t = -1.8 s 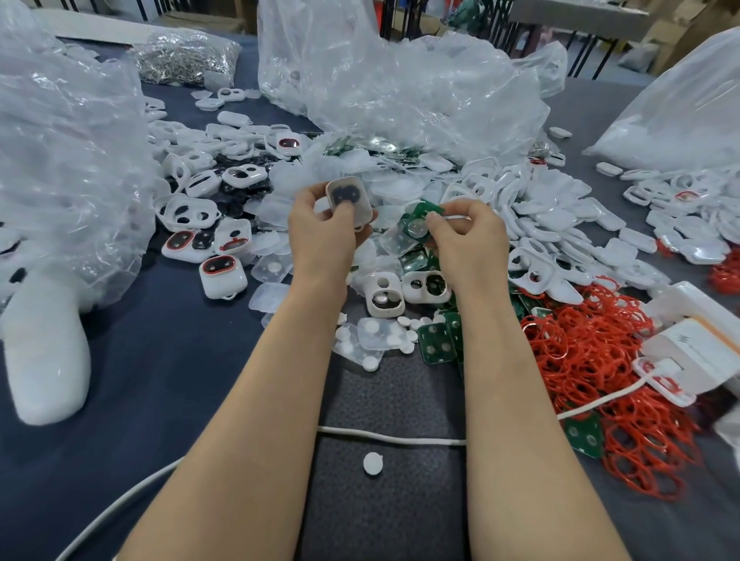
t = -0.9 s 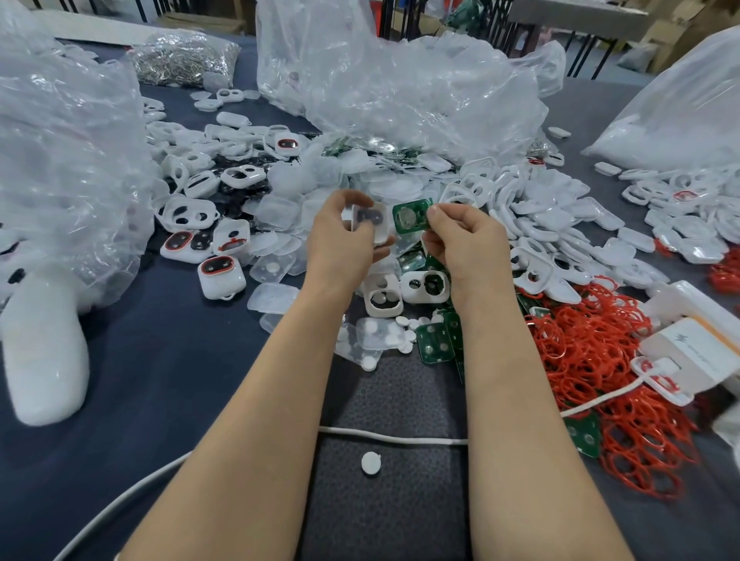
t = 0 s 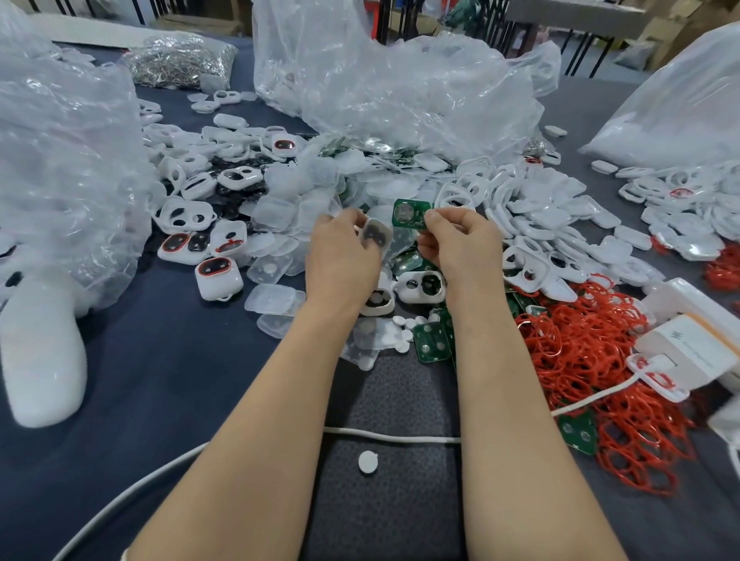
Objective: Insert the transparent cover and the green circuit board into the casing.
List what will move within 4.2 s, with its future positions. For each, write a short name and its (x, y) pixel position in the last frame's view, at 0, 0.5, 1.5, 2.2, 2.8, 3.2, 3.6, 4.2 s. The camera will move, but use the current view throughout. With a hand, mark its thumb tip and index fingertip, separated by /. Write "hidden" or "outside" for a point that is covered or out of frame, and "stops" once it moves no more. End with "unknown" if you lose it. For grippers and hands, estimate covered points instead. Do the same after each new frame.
white plastic casing with red-rimmed black face: (375, 235) (375, 237) (374, 241) (373, 244) (379, 210) (383, 225) (392, 239) (390, 239)
green circuit board: (410, 214) (399, 209) (380, 196) (400, 217) (419, 203) (413, 203) (398, 216) (390, 229)
left hand: (365, 231)/(365, 221) (380, 172)/(379, 214) (359, 171)/(386, 203) (371, 232)/(349, 223) (374, 209)/(365, 203) (377, 218)/(378, 210) (376, 219)/(392, 214) (374, 219)/(390, 215)
right hand: (428, 214)/(427, 213) (409, 209)/(407, 209) (406, 187)/(407, 187) (410, 217)/(411, 210) (434, 199)/(431, 187) (428, 197)/(425, 187) (414, 207)/(402, 195) (404, 218)/(395, 206)

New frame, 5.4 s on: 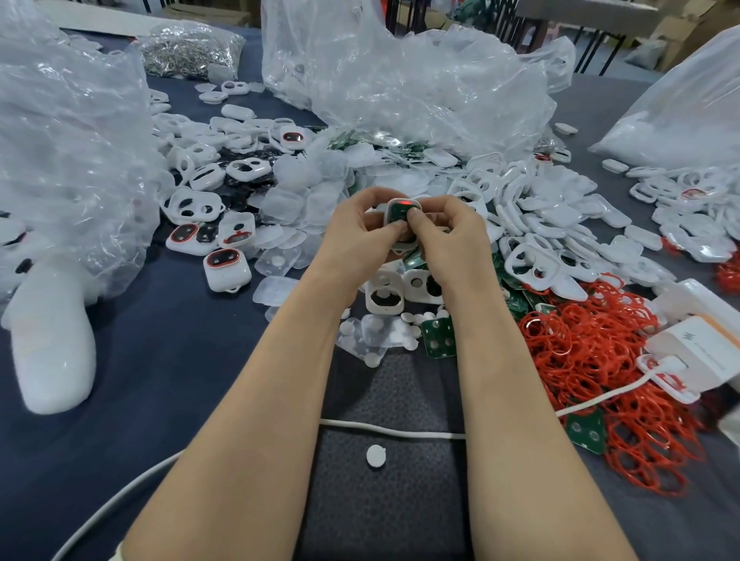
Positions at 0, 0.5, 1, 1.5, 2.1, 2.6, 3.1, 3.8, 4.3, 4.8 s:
white plastic casing with red-rimmed black face: (402, 222) (404, 218) (399, 215) (405, 217) (405, 221) (402, 220) (390, 218) (387, 218) (384, 214) (403, 219)
green circuit board: (401, 214) (402, 211) (399, 213) (404, 211) (406, 218) (402, 217) (390, 216) (387, 216) (382, 206) (400, 213)
left hand: (403, 226)/(410, 205) (399, 224)/(414, 203) (399, 218)/(403, 195) (401, 222)/(414, 202) (395, 215)/(409, 201) (391, 216)/(409, 202) (380, 220)/(396, 200) (380, 222)/(397, 201) (386, 209)/(386, 197) (404, 219)/(408, 203)
right hand: (410, 209)/(409, 208) (412, 204)/(411, 207) (428, 195)/(418, 198) (412, 206)/(410, 210) (442, 194)/(425, 202) (415, 206)/(416, 207) (397, 218)/(397, 197) (392, 216)/(393, 204) (401, 214)/(389, 205) (413, 205)/(406, 207)

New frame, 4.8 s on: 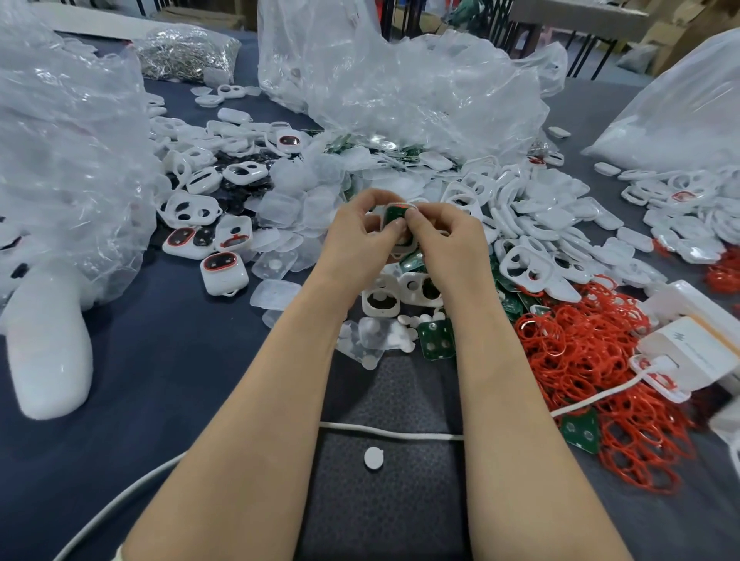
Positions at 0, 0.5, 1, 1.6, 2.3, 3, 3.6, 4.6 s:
white plastic casing with red-rimmed black face: (399, 222) (410, 217) (506, 204) (403, 216) (390, 225) (398, 223) (408, 226) (384, 214)
green circuit board: (397, 216) (408, 212) (507, 200) (403, 211) hidden hidden hidden hidden
white plastic back cover: hidden hidden hidden (448, 190) (396, 222) (398, 221) (407, 224) (384, 211)
left hand: (400, 222)/(404, 207) (414, 222)/(422, 201) (509, 201)/(505, 189) (404, 214)/(405, 196) (371, 215)/(386, 206) (397, 224)/(405, 199) (405, 225)/(419, 200) (374, 199)/(382, 192)
right hand: (409, 208)/(402, 210) (421, 200)/(416, 207) (551, 220)/(568, 218) (455, 197)/(457, 180) (415, 217)/(410, 204) (410, 219)/(406, 207) (418, 199)/(411, 209) (396, 219)/(389, 208)

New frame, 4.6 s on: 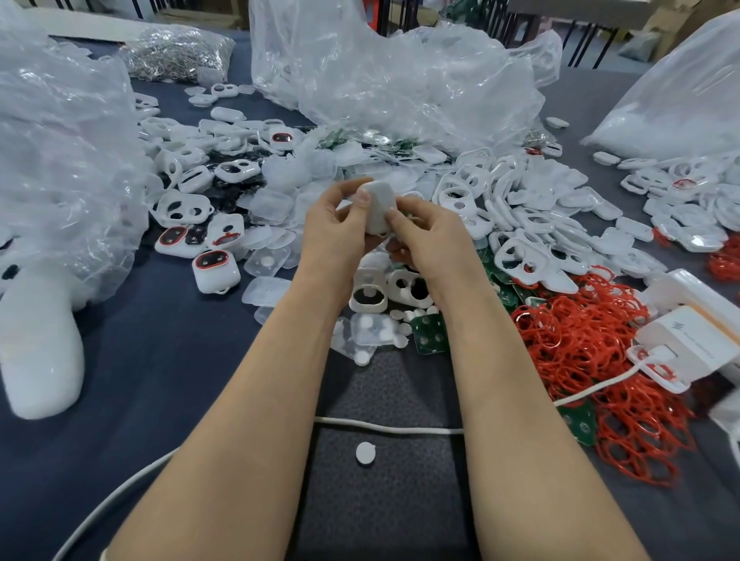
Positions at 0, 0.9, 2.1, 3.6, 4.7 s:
white plastic casing with red-rimmed black face: (376, 208) (395, 197) (402, 224) (396, 209) (385, 206)
white plastic back cover: (376, 206) (396, 194) (402, 225) (396, 207) hidden
left hand: (366, 194)/(373, 187) (384, 201)/(379, 189) (391, 208)/(400, 204) (381, 203)/(380, 203) (379, 207)/(379, 192)
right hand: (388, 213)/(381, 202) (396, 206)/(391, 207) (397, 203)/(395, 203) (401, 209)/(396, 207) (392, 208)/(392, 201)

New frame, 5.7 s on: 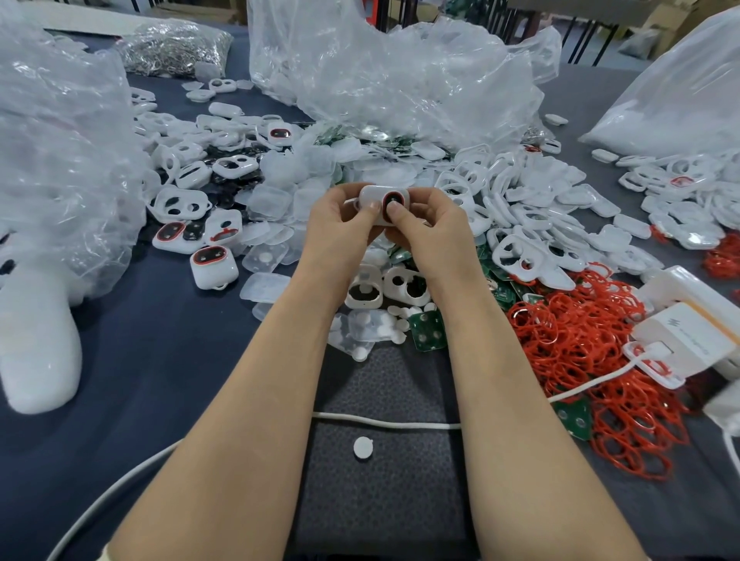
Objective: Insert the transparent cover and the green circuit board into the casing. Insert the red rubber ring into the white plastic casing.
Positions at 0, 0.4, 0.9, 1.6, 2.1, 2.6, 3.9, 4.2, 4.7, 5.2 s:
white plastic casing with red-rimmed black face: (384, 205) (381, 205) (379, 206) (377, 203) (381, 207) (366, 185) (47, 196) (48, 200) (50, 208) (50, 208)
empty white plastic casing: (363, 288) (363, 288) (363, 288) (363, 288) (363, 288) (363, 288) (363, 288) (363, 288) (363, 288) (379, 201)
clear plastic bag of assembled casings: (64, 172) (64, 172) (64, 172) (64, 172) (64, 172) (64, 172) (53, 184) (64, 186) stops
left hand: (374, 202)/(378, 190) (372, 201)/(375, 190) (372, 199)/(373, 189) (366, 201)/(367, 191) (372, 207)/(376, 194) (357, 179)/(362, 168) outside (28, 124)/(27, 93) (295, 175)/(303, 159) (340, 180)/(355, 192)
right hand: (388, 203)/(391, 198) (386, 209)/(388, 202) (403, 203)/(389, 200) (385, 216)/(373, 201) (390, 207)/(384, 210) (376, 187)/(371, 185) (65, 203)/(75, 183) (200, 138)/(182, 134) (367, 243)/(361, 244) (378, 185)/(393, 182)

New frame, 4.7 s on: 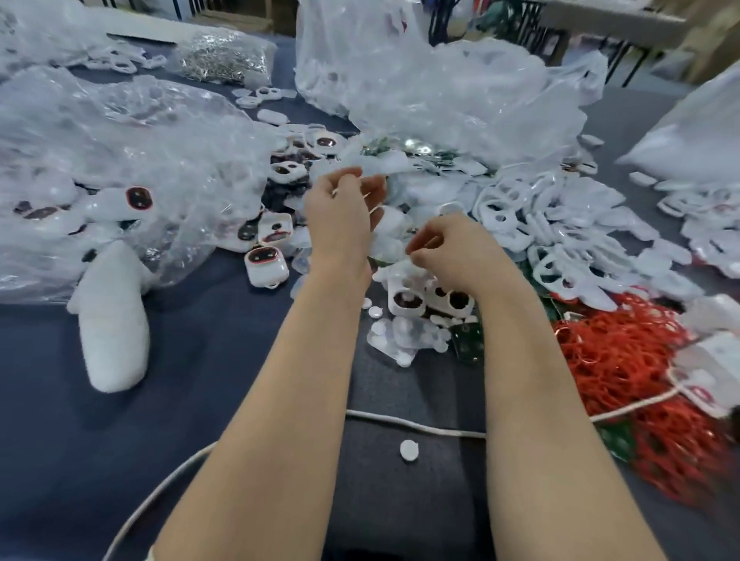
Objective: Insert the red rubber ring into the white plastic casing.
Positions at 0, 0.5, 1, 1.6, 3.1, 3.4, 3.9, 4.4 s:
empty white plastic casing: (406, 295) (431, 214) (438, 227) (498, 241) (449, 219) stops
red rubber ring: hidden hidden hidden (548, 273) (447, 222) stops
left hand: (351, 184)/(361, 170) (391, 191)/(404, 203) (420, 213)/(437, 223) (488, 202)/(511, 237) (430, 211)/(447, 219) (428, 214)/(445, 220) (439, 212)/(449, 223) (443, 216)/(450, 224)
right hand: (412, 253)/(406, 253) (431, 199)/(443, 196) (517, 237)/(512, 234) (556, 280)/(563, 248) (463, 217)/(458, 202) (464, 220)/(461, 218) (464, 220)/(460, 220) (461, 224)/(456, 222)

